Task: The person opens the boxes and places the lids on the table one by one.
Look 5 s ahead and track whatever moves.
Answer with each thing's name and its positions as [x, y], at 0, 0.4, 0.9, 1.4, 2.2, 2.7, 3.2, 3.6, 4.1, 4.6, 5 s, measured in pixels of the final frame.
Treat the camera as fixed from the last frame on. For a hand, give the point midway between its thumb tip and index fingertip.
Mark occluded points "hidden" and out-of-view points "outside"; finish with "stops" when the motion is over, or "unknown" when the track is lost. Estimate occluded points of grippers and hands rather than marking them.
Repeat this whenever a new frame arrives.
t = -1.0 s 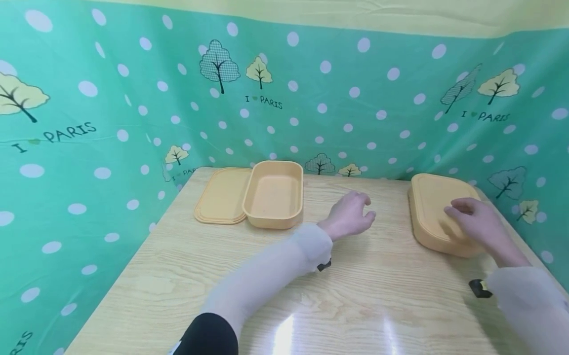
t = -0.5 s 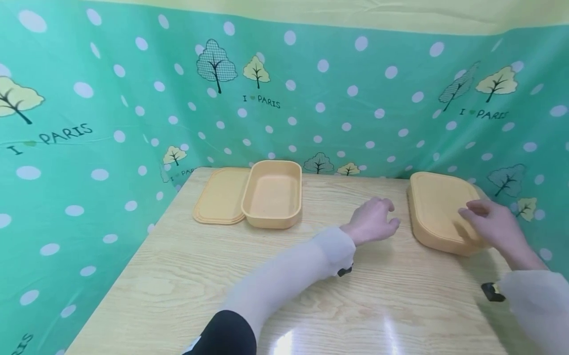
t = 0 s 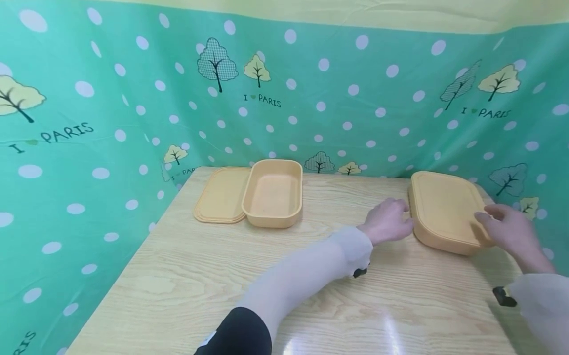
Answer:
yellow plastic box: [446, 243] [446, 243] [450, 243] [450, 244] [449, 244] [447, 243] [443, 241] [440, 241] [436, 240] [431, 239] [427, 238]
yellow plastic lid: [450, 207] [450, 207] [451, 207] [451, 207] [450, 207] [448, 207] [445, 205] [441, 204] [437, 204] [432, 203] [427, 202]
left hand: [411, 216] [424, 220] [425, 223] [422, 215] [421, 217] [420, 215] [416, 213] [413, 212] [408, 211] [403, 210] [399, 210]
right hand: [488, 210] [497, 213] [501, 220] [499, 223] [499, 222] [496, 222] [491, 220] [488, 220] [482, 219] unknown

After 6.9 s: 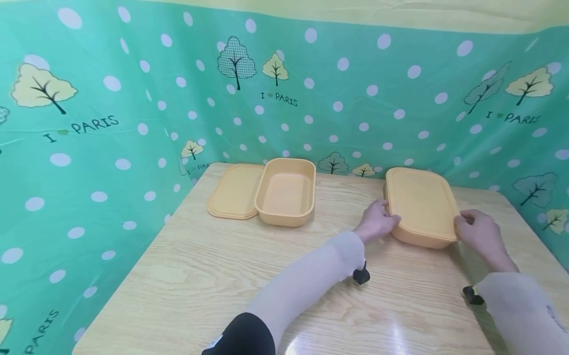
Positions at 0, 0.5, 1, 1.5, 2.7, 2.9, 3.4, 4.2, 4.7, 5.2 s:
yellow plastic box: [421, 238] [416, 236] [410, 235] [405, 234] [393, 232] [392, 232] [386, 231] [380, 230] stops
yellow plastic lid: [422, 202] [417, 201] [410, 200] [405, 199] [393, 197] [392, 197] [387, 196] [380, 196] stops
left hand: [393, 209] [388, 209] [382, 208] [376, 208] [364, 207] [363, 207] [357, 207] [351, 205] stops
right hand: [463, 217] [456, 215] [449, 213] [443, 211] [430, 208] [428, 208] [423, 207] [415, 205] stops

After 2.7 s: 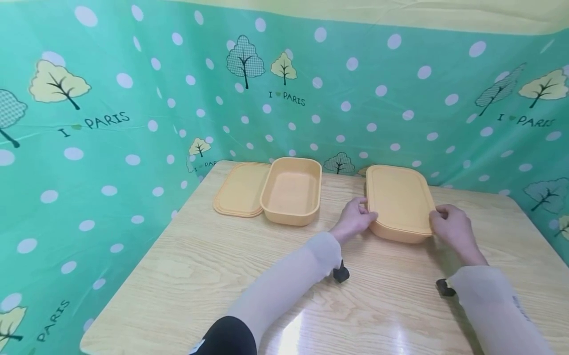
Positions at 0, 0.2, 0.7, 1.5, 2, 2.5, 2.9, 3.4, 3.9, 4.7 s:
yellow plastic box: [399, 234] [398, 234] [392, 232] [386, 231] [384, 231] [384, 231] [384, 232] [381, 232] stops
yellow plastic lid: [400, 198] [399, 198] [394, 198] [387, 197] [385, 196] [385, 197] [384, 196] [381, 196] stops
left hand: [371, 208] [369, 208] [364, 207] [356, 206] [355, 206] [355, 207] [355, 207] [352, 207] stops
right hand: [437, 211] [436, 211] [430, 209] [422, 207] [420, 207] [420, 208] [420, 208] [417, 207] stops

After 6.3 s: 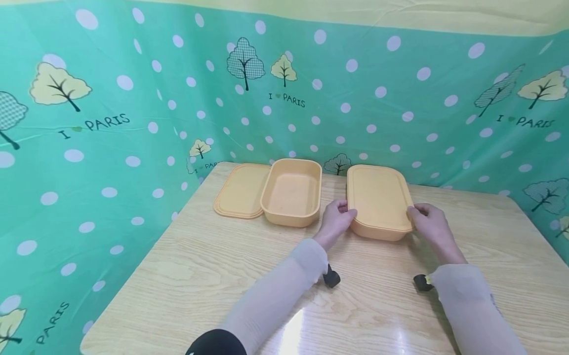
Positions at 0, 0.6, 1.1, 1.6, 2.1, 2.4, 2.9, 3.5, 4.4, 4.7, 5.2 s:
right hand: [413, 206] [412, 206] [413, 206] [413, 206] [415, 204] [413, 201] [396, 202] [376, 210] [369, 221] [370, 225] [374, 228]

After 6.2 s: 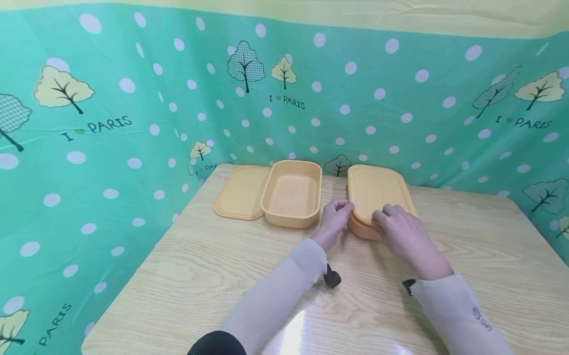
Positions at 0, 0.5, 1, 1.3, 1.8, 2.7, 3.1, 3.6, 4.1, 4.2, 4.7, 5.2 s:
yellow plastic lid: [380, 195] [380, 195] [381, 195] [381, 195] [381, 196] [382, 193] [383, 192] [384, 190] [384, 190] [384, 190] [385, 187] [388, 184]
right hand: [374, 226] [376, 227] [376, 225] [376, 225] [377, 225] [383, 225] [385, 223] [385, 224] [386, 221] [387, 221] [393, 220] [398, 218]

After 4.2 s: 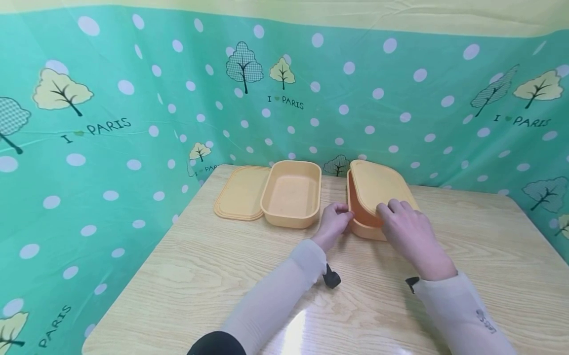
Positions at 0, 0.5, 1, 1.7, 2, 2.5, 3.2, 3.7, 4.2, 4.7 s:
yellow plastic lid: [382, 189] [384, 186] [386, 184] [389, 182] [392, 181] [395, 180] [405, 181] [414, 179] [421, 180] [427, 181]
right hand: [385, 221] [392, 219] [396, 218] [403, 216] [405, 213] [411, 209] [421, 209] [429, 206] [440, 207] [452, 208]

